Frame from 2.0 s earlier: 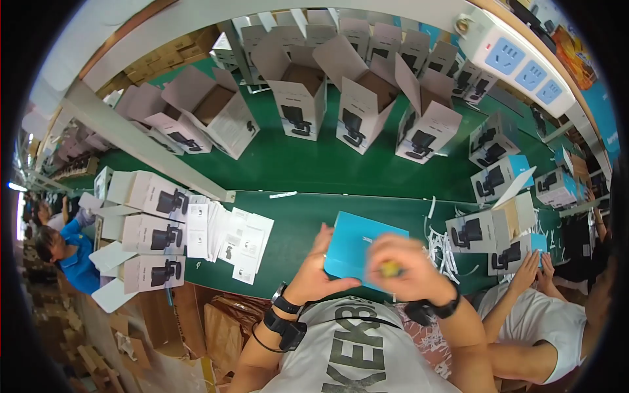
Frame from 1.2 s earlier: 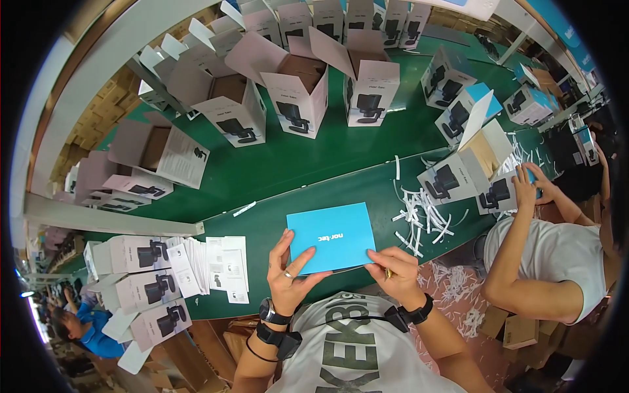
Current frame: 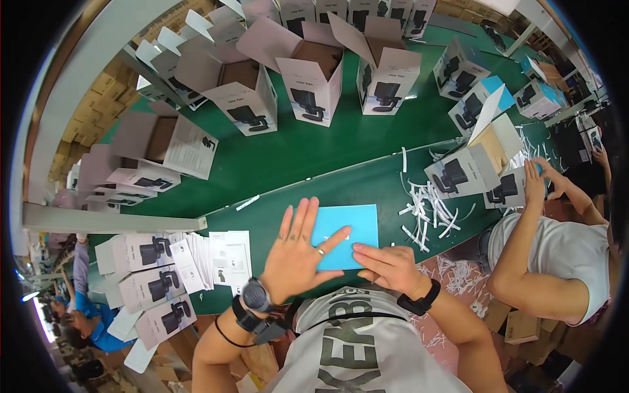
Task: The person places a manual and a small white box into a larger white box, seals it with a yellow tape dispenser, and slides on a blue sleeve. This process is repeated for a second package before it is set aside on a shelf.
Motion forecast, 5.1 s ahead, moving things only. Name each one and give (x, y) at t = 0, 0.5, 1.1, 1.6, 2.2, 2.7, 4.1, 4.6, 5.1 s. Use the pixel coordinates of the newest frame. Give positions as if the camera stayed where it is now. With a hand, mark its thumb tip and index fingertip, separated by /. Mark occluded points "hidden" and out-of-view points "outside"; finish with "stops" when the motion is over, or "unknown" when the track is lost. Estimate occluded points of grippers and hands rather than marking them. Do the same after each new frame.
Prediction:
white product box with blue lid: (342, 238) (337, 233) (226, 165) (238, 146) (227, 130) (224, 127) stops
white product box with blue lid: (312, 84) (312, 84) (312, 84) (312, 84) (312, 84) (328, 91) (340, 216) (322, 234) (322, 234)
small yellow cutter tool: hidden hidden hidden hidden hidden (420, 234) hidden (411, 254) (407, 251)
white folded paper manual: (237, 260) (237, 260) (237, 260) (237, 260) (237, 260) hidden (229, 257) (205, 289) hidden
left hand: (341, 270)/(348, 226) (324, 271)/(331, 221) (217, 155)/(182, 142) (228, 128)/(215, 124) (217, 117)/(212, 109) (317, 99)/(318, 97) (230, 267)/(217, 266) (198, 291)/(187, 271) (269, 271)/(235, 246)
right hand: (362, 268)/(356, 255) (367, 256)/(363, 243) (402, 256)/(391, 255) (401, 261)/(392, 261) (405, 263)/(396, 259) (404, 239)/(404, 224) (367, 232)/(378, 208) (402, 254)/(398, 241) (394, 257)/(391, 248)

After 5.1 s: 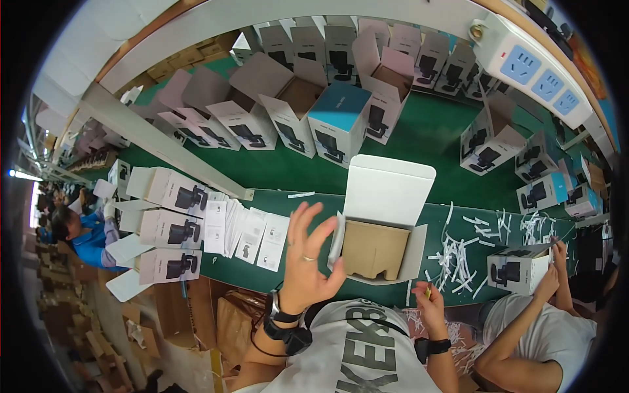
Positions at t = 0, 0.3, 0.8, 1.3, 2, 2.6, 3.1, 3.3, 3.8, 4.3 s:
white product box with blue lid: (377, 246) (373, 247) (371, 245) (370, 247) (373, 249) (382, 245) (367, 244) (360, 244) (350, 238) (342, 241)
small yellow cutter tool: (429, 292) (435, 269) (429, 243) (429, 242) (422, 249) (374, 228) (340, 230) (353, 236) (411, 231) (335, 252)
left hand: (334, 254)/(331, 218) (337, 262)/(320, 222) (386, 285)/(396, 241) (387, 286)/(395, 243) (389, 286)/(390, 243) (383, 283)/(391, 260) (361, 282)/(367, 264) (354, 281)/(362, 259) (353, 285)/(360, 247) (329, 271)/(336, 250)
right hand: (416, 293)/(416, 285) (419, 271)/(421, 261) (417, 242)/(422, 233) (422, 238)/(425, 234) (413, 259)/(415, 256) (374, 229)/(375, 222) (334, 233)/(333, 225) (348, 238)/(350, 226) (403, 217)/(396, 205) (334, 256)/(331, 245)

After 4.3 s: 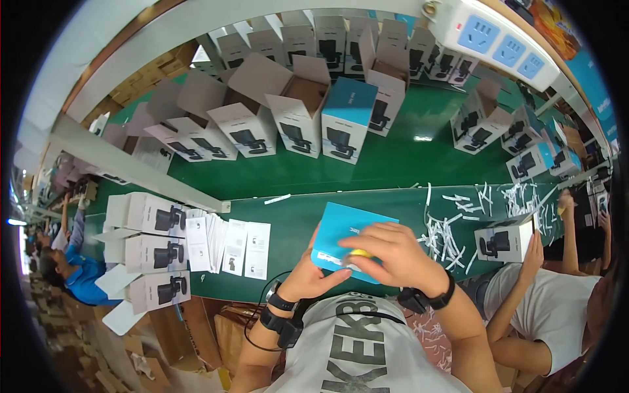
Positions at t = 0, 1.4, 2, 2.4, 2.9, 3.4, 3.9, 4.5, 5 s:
white product box with blue lid: (354, 241) (338, 240) (334, 241) (334, 238) (330, 240) (331, 237) (333, 235) (328, 234) (314, 233)
small yellow cutter tool: (358, 255) (380, 280) (374, 282) (372, 279) (360, 283) (365, 278) (362, 276) (359, 273) (346, 264)
left hand: (346, 274)/(348, 251) (331, 273)/(321, 247) (315, 276)/(318, 245) (314, 276)/(332, 247) (341, 277)/(352, 239) (315, 269)/(312, 219) (333, 275)/(327, 207) (327, 264)/(324, 215) (298, 268)/(304, 222)
right hand: (356, 260)/(353, 248) (369, 273)/(370, 257) (362, 273)/(361, 259) (361, 273)/(358, 259) (352, 274)/(351, 259) (355, 273)/(353, 260) (375, 236)/(369, 217) (342, 266)/(344, 249) (330, 258)/(335, 243)

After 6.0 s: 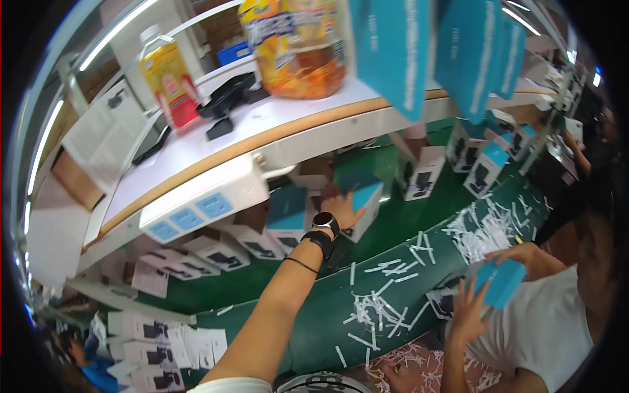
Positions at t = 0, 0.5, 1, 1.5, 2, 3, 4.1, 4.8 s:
white product box with blue lid: (255, 236) (268, 234) (258, 323) (258, 323) (258, 323) (259, 333) (245, 335) (243, 335)
small yellow cutter tool: hidden hidden hidden hidden hidden (315, 348) (290, 338) (327, 341)
white folded paper manual: (218, 347) (223, 346) (226, 345) (228, 344) (176, 334) hidden hidden hidden
left hand: (364, 207)/(353, 186) (252, 237)/(259, 230) (202, 330)/(205, 325) (237, 345)/(224, 341) (165, 344)/(159, 327) (232, 355)/(205, 323) (268, 361)/(259, 333) (262, 361)/(256, 340)
right hand: (496, 314)/(488, 286) (492, 299)/(482, 278) (510, 274)/(503, 261) (493, 265)/(490, 249) (495, 272)/(494, 254) (298, 355)/(304, 334) (281, 336)/(285, 331) (320, 343)/(323, 331)

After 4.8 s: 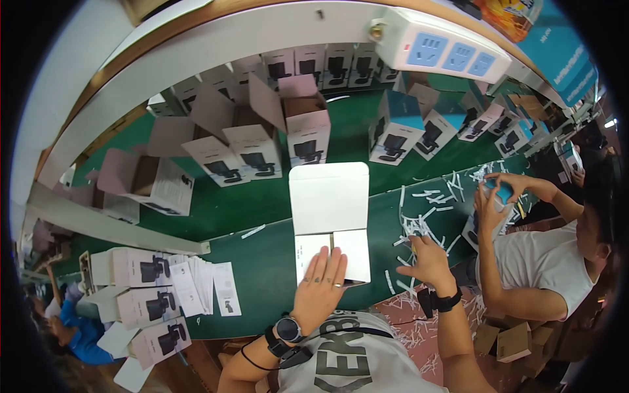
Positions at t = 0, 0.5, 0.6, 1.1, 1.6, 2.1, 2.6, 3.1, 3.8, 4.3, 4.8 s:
white product box with blue lid: (332, 255) (328, 258) (331, 259) (323, 256) (334, 269) (325, 270) (325, 268) (326, 269) (324, 262) (323, 261) (330, 264)
small yellow cutter tool: (414, 255) (313, 241) (310, 253) (309, 259) (308, 266) (307, 274) (335, 282) (412, 283) (362, 303) (368, 298) (373, 293)
left hand: (347, 288)/(346, 261) (337, 290)/(343, 273) (337, 291)/(341, 277) (333, 294)/(341, 268) (337, 305)/(334, 274) (323, 297)/(323, 282) (326, 300)/(326, 282) (322, 300)/(311, 274) (334, 297)/(337, 262) (339, 295)/(345, 257) (319, 297)/(333, 255)
right hand: (405, 259)/(410, 245) (309, 246)/(306, 240) (306, 252)/(304, 244) (383, 244)/(389, 233) (383, 265)/(363, 262) (310, 277)/(302, 269) (324, 299)/(315, 291) (391, 287)/(391, 259) (354, 293)/(353, 278) (356, 292)/(349, 283) (364, 284)/(362, 277)

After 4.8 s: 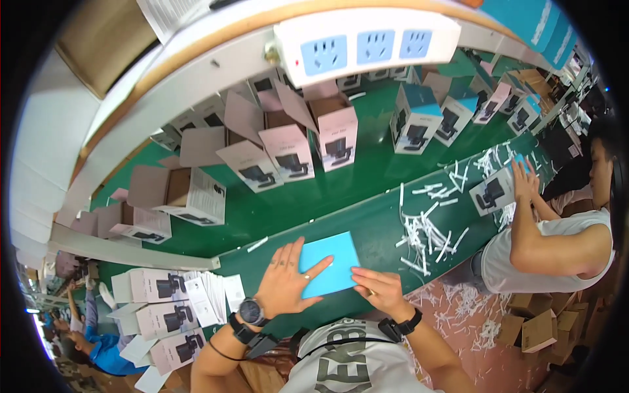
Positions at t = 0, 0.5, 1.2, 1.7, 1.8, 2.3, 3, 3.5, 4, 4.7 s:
white product box with blue lid: (325, 265) (224, 201) stops
white product box with blue lid: (335, 133) (335, 133) (355, 217) (342, 264) (339, 267) (311, 270) (303, 280) (303, 280) (303, 278) (307, 274)
small yellow cutter tool: (371, 292) (391, 275) (415, 253) hidden hidden hidden (379, 302) (385, 299) (370, 282) (362, 270)
white folded paper manual: (235, 292) (235, 292) (235, 292) (235, 292) (235, 292) (239, 301) (260, 269) hidden hidden hidden
left hand: (319, 296)/(328, 256) (233, 209)/(221, 182) (306, 233)/(319, 222) (330, 281)/(310, 262) (331, 282)/(309, 263) (235, 304)/(224, 303) (271, 288)/(267, 286) (281, 295)/(257, 278) (268, 279)/(249, 258) (336, 307)/(323, 270)
right hand: (362, 284)/(359, 276) (406, 287)/(404, 288) (398, 258)/(407, 235) (369, 271)/(376, 253) (371, 271)/(380, 254) (356, 278)/(366, 255) (366, 309)/(364, 301) (370, 305)/(368, 296) (356, 286)/(354, 275) (348, 272)/(352, 260)

